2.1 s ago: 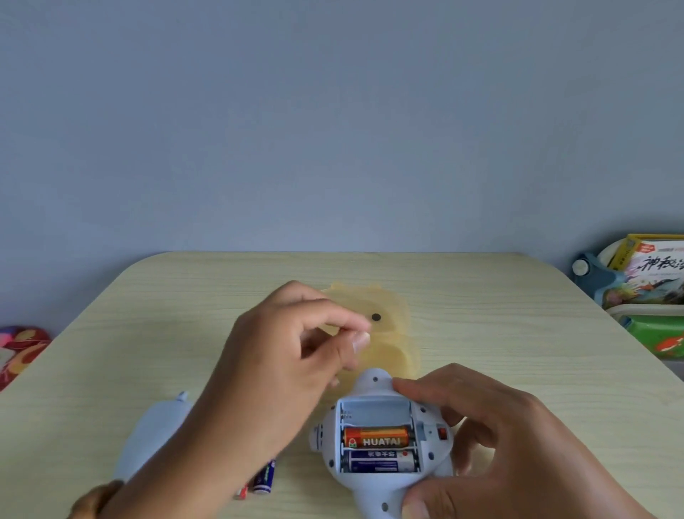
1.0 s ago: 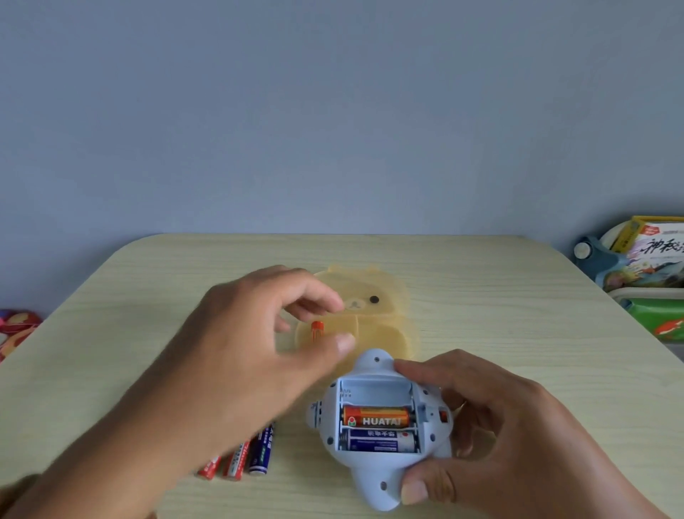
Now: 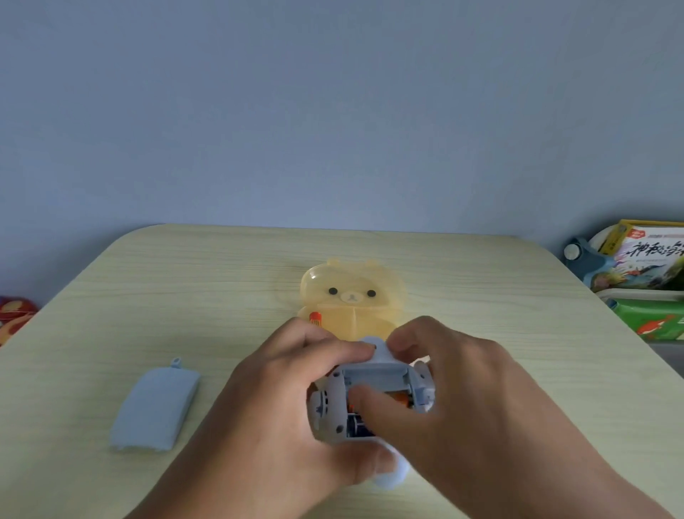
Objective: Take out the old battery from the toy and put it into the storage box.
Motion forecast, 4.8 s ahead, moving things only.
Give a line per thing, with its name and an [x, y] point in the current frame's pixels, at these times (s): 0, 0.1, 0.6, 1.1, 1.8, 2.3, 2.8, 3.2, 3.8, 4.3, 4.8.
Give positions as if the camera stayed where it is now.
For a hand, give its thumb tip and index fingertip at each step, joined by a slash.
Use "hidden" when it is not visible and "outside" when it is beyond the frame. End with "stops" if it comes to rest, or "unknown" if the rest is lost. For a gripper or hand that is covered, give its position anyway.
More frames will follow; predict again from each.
light blue plastic toy: [374, 405] [371, 401] [368, 406] [366, 405] [368, 412] [359, 407] [354, 408] [352, 407] [364, 401] [393, 401] [399, 403]
orange battery: [391, 399] [385, 396] [375, 403] [376, 403] [382, 349] [372, 295] [333, 312] [340, 328] stops
dark blue battery: [361, 426] [352, 426] hidden hidden [367, 432] [358, 427] [350, 428] [348, 427] [363, 420] [372, 425] [383, 430]
left hand: [408, 487]/[390, 356] [399, 480]/[385, 357] [384, 484]/[387, 371] [378, 478]/[381, 371] [384, 498]/[375, 363] [373, 480]/[371, 353] [369, 489]/[368, 357] [368, 484]/[369, 347] [395, 448]/[379, 345] [430, 406]/[395, 349] [422, 425]/[397, 387]
right hand: [354, 394]/[377, 344] [338, 385]/[375, 342] [346, 394]/[390, 360] [337, 400]/[387, 351] [376, 349]/[379, 334] [356, 335]/[366, 276] [325, 344]/[325, 297] [331, 343]/[324, 300] [389, 485]/[378, 371] [402, 486]/[390, 389] [406, 481]/[389, 392]

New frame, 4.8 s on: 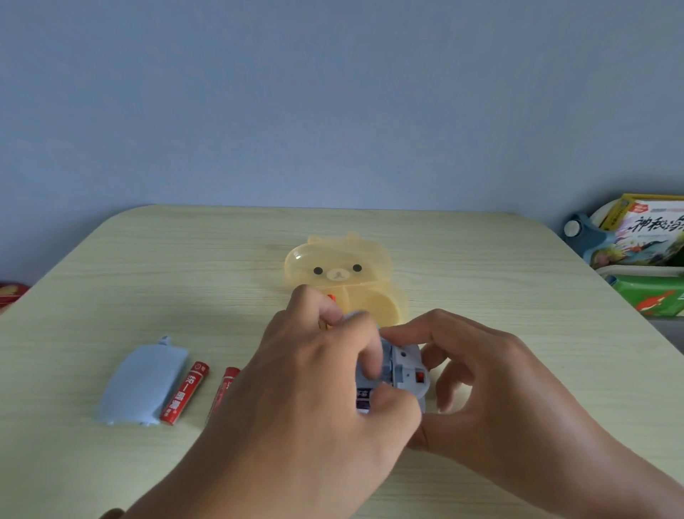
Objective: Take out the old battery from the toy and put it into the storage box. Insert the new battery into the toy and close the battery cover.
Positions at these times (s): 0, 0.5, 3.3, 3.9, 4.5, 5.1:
light blue plastic toy: [385, 375] [375, 377] [363, 380] [374, 381] stops
dark blue battery: [364, 399] [362, 399] [313, 315] stops
red battery: [185, 393] [185, 393] [179, 373] [369, 314] [382, 343] [360, 349]
left hand: [405, 394]/[382, 359] [423, 449]/[381, 379] [198, 441]/[228, 357] [370, 325]/[398, 298] [385, 346]/[405, 327] [388, 371]/[389, 336]
right hand: [392, 452]/[375, 364] [390, 465]/[378, 361] [381, 478]/[377, 350] [382, 466]/[380, 343] [382, 460]/[380, 348] [380, 467]/[374, 345]

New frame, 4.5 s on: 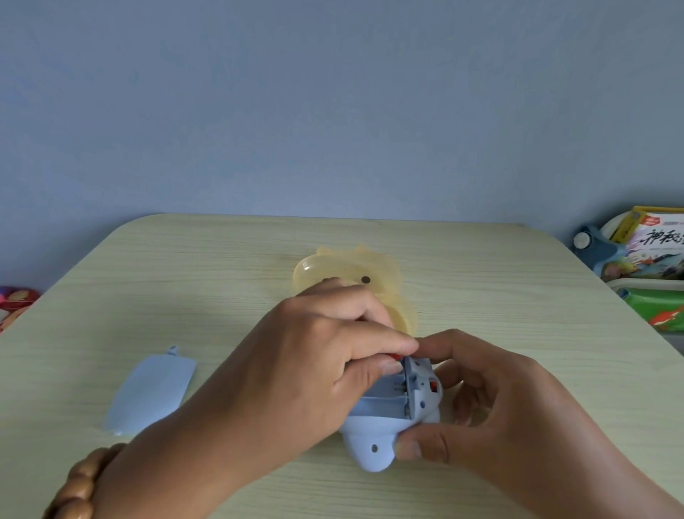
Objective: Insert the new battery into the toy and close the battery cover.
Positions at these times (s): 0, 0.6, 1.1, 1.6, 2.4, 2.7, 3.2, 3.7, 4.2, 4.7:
light blue plastic toy: [385, 400] [382, 399] [369, 388] [369, 389] [365, 394] [367, 393] [371, 394] [369, 392] [370, 390] [376, 396]
red battery: [393, 357] [371, 364] [359, 361] [361, 366] [350, 370] [356, 368] [366, 366] [367, 365] [369, 365] [372, 363]
red battery: hidden hidden hidden hidden [225, 406] [210, 357] [341, 319] [338, 334] [345, 342] [364, 373]
left hand: [396, 361]/[416, 342] [399, 387]/[400, 351] [394, 459]/[393, 323] [396, 459]/[393, 326] [246, 450]/[274, 355] [233, 391]/[248, 338] [373, 349]/[368, 310] [362, 355]/[346, 303] [364, 355]/[347, 322] [391, 384]/[353, 361]
right hand: [392, 480]/[390, 363] [391, 487]/[385, 359] [404, 452]/[383, 366] [398, 459]/[380, 380] [390, 506]/[369, 359] [391, 487]/[370, 373] [394, 469]/[375, 364] [391, 468]/[375, 363] stops

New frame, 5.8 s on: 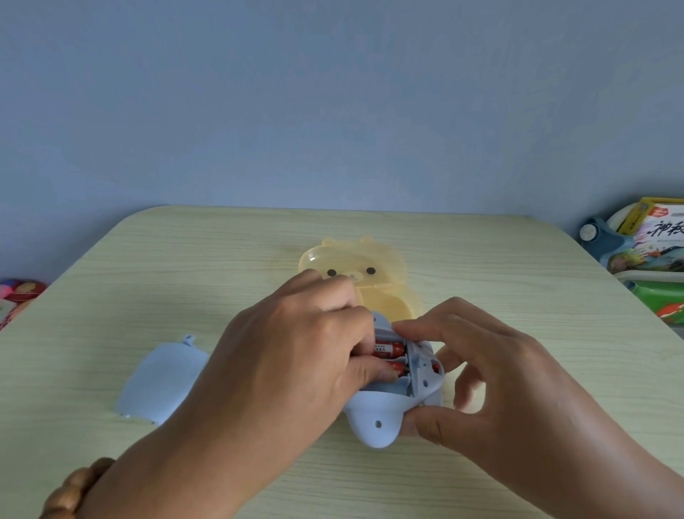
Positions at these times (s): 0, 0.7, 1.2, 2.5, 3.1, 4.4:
red battery: [385, 349] [368, 351] [369, 351] hidden [371, 349] [373, 358]
red battery: [391, 369] [373, 372] [370, 372] [362, 368] [372, 369] [375, 381]
dark blue battery: [247, 417] [247, 417] [247, 417] [375, 373] [376, 386] [376, 402]
left hand: [399, 375]/[360, 369] [364, 368]/[349, 342] [324, 370]/[285, 328] [393, 383]/[412, 361] [400, 414]/[397, 322] [407, 453]/[382, 348]
right hand: [400, 442]/[383, 346] [398, 447]/[379, 348] [404, 446]/[377, 351] [405, 441]/[378, 351] [401, 439]/[381, 344] [392, 394]/[386, 338]

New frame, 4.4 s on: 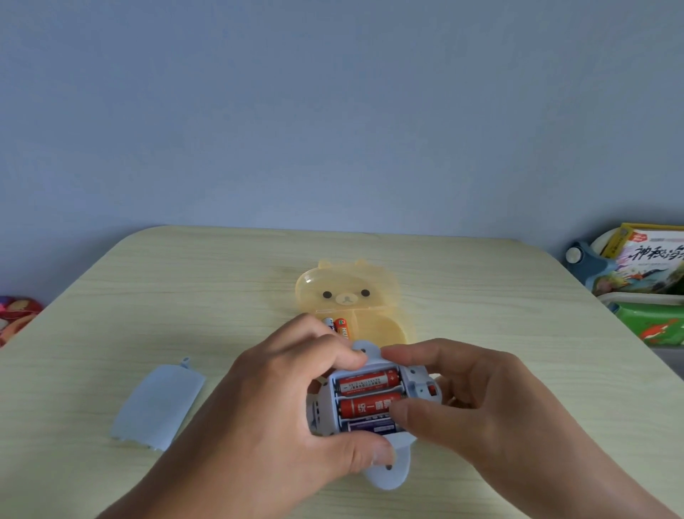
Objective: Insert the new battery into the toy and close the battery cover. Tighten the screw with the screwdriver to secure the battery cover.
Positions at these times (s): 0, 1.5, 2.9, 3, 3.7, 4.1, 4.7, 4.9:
light blue plastic toy: [373, 407] [369, 417] [382, 425] [381, 425] [377, 417] [380, 423] [380, 430] [382, 430]
light blue battery cover: [158, 406] [240, 343] [360, 389] [358, 387] [348, 376] [365, 403] [375, 415] [376, 414]
red battery: [368, 382] [364, 389] hidden hidden [383, 386] hidden hidden hidden
red battery: [370, 405] [366, 411] [394, 411] [392, 410] [381, 405] hidden hidden hidden
dark blue battery: [371, 426] [366, 433] [389, 429] [388, 429] [378, 422] hidden hidden hidden
left hand: [400, 476]/[376, 372] [260, 378]/[269, 293] [376, 428]/[391, 332] [373, 426]/[387, 332] [363, 419]/[378, 330] [392, 437]/[416, 343] [388, 445]/[411, 358] [389, 448]/[411, 353]
right hand: [385, 417]/[380, 362] [394, 499]/[378, 363] [391, 485]/[379, 362] [390, 481]/[378, 362] [387, 477]/[380, 360] [383, 472]/[380, 360] [415, 387]/[377, 375] [413, 388]/[378, 375]

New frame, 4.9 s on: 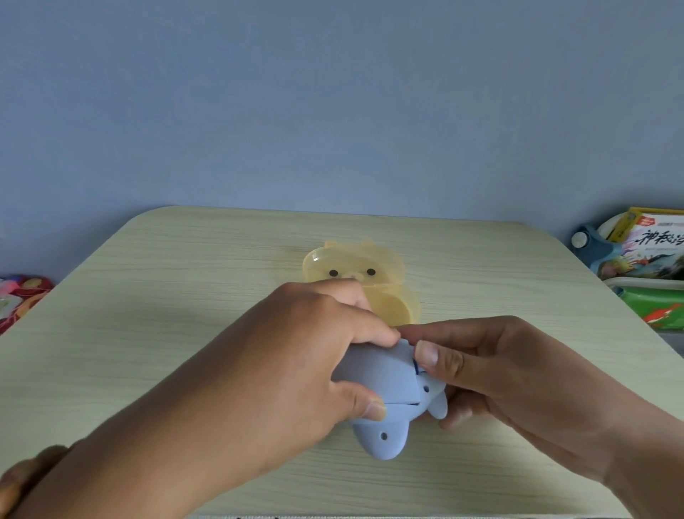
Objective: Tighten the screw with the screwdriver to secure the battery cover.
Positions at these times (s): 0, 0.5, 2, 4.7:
light blue battery cover: [382, 373] [378, 387] [381, 392] hidden
left hand: [393, 409]/[416, 321] [407, 452]/[408, 360] [406, 444]/[422, 354] unknown
right hand: [418, 352]/[384, 342] [416, 359]/[392, 344] [507, 338]/[485, 340] unknown

